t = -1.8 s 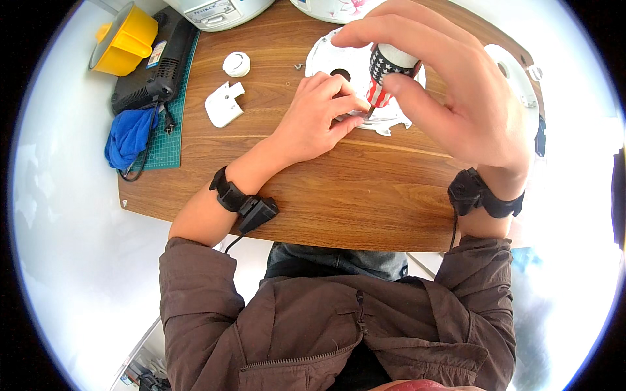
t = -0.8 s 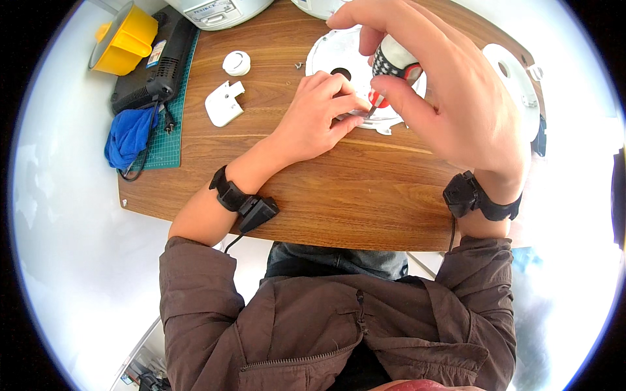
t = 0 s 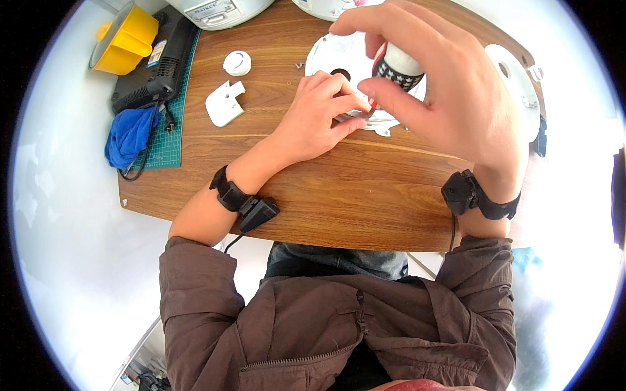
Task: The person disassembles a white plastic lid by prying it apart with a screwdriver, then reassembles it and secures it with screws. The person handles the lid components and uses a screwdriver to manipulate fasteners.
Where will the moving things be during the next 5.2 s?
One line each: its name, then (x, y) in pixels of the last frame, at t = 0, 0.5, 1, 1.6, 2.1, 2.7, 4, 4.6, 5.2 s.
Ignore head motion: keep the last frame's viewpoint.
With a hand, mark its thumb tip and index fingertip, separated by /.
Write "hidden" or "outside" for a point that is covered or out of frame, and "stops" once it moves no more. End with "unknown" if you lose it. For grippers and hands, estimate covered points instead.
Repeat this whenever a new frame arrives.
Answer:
stars-and-stripes screwdriver: (394, 71) (384, 83) (387, 73) (383, 74) (380, 74) (398, 58) (399, 50) stops
round white lid with metal plate: (360, 74) (356, 80) (358, 75) (356, 76) (353, 77) (355, 78) (352, 77) stops
left hand: (361, 123)/(365, 113) (361, 123)/(362, 114) (360, 124)/(362, 115) (361, 122)/(363, 114) (360, 121)/(358, 112) (357, 124)/(358, 119) (360, 123)/(358, 118) (363, 127)/(355, 117) (363, 128)/(352, 118)
right hand: (372, 78)/(355, 20) (379, 99)/(345, 39) (374, 86)/(344, 23) (380, 96)/(330, 12) (382, 88)/(331, 13) (401, 66)/outside (398, 53)/outside (400, 52)/outside (396, 49)/outside

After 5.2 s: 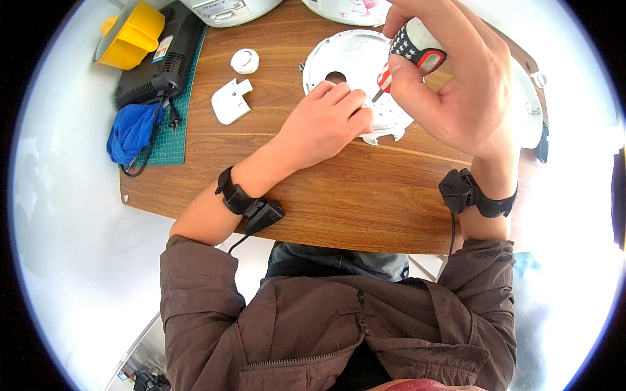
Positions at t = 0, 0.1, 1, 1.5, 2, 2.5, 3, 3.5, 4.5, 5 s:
stars-and-stripes screwdriver: (411, 55) (409, 54) (416, 51) (431, 45) (443, 44) (441, 55) (429, 54) (425, 55) (436, 72) (438, 78)
round white lid with metal plate: (359, 79) (358, 79) (359, 84) (367, 89) (367, 89) (369, 83) (362, 78) (363, 77) (370, 78) (368, 79)
left hand: (368, 130)/(358, 120) (369, 130)/(357, 120) (359, 130)/(354, 122) (315, 67)/(306, 66) (291, 59)/(293, 58) (360, 142)/(361, 123) (349, 123)/(349, 113) stops
right hand: (408, 54)/outside (407, 56)/outside (410, 50)/outside (431, 40)/outside (444, 40)/outside (441, 55)/(424, 26) (427, 54)/(419, 28) (422, 57)/(413, 31) (434, 34)/(452, 46) (435, 55)/(429, 37)

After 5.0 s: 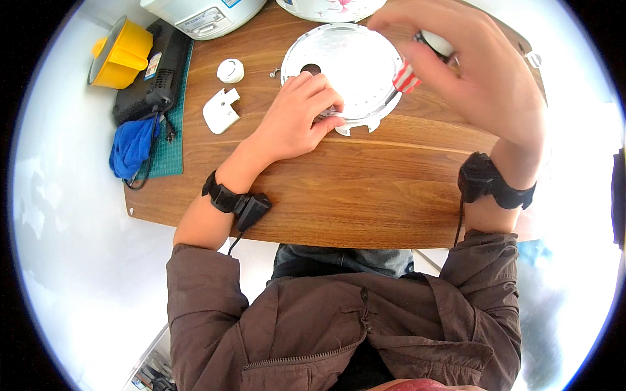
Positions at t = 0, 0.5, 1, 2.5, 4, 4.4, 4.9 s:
stars-and-stripes screwdriver: (415, 66) (405, 66) (404, 73) (399, 68) (396, 72) (396, 53) (400, 54)
round white lid with metal plate: (342, 76) (356, 74) (375, 74) (345, 73) (348, 73) stops
left hand: (339, 121)/(337, 111) (349, 117)/(347, 101) (397, 89)/(405, 94) (394, 93)/(400, 92) (405, 99)/(400, 91) (402, 98)/(394, 90) (402, 110)/(393, 96)
right hand: (409, 42)/(400, 25) (384, 24)/(393, 21) (400, 16)/(420, 43) (379, 10)/outside (394, 18)/outside (383, 21)/(379, 12) (386, 21)/(387, 23)

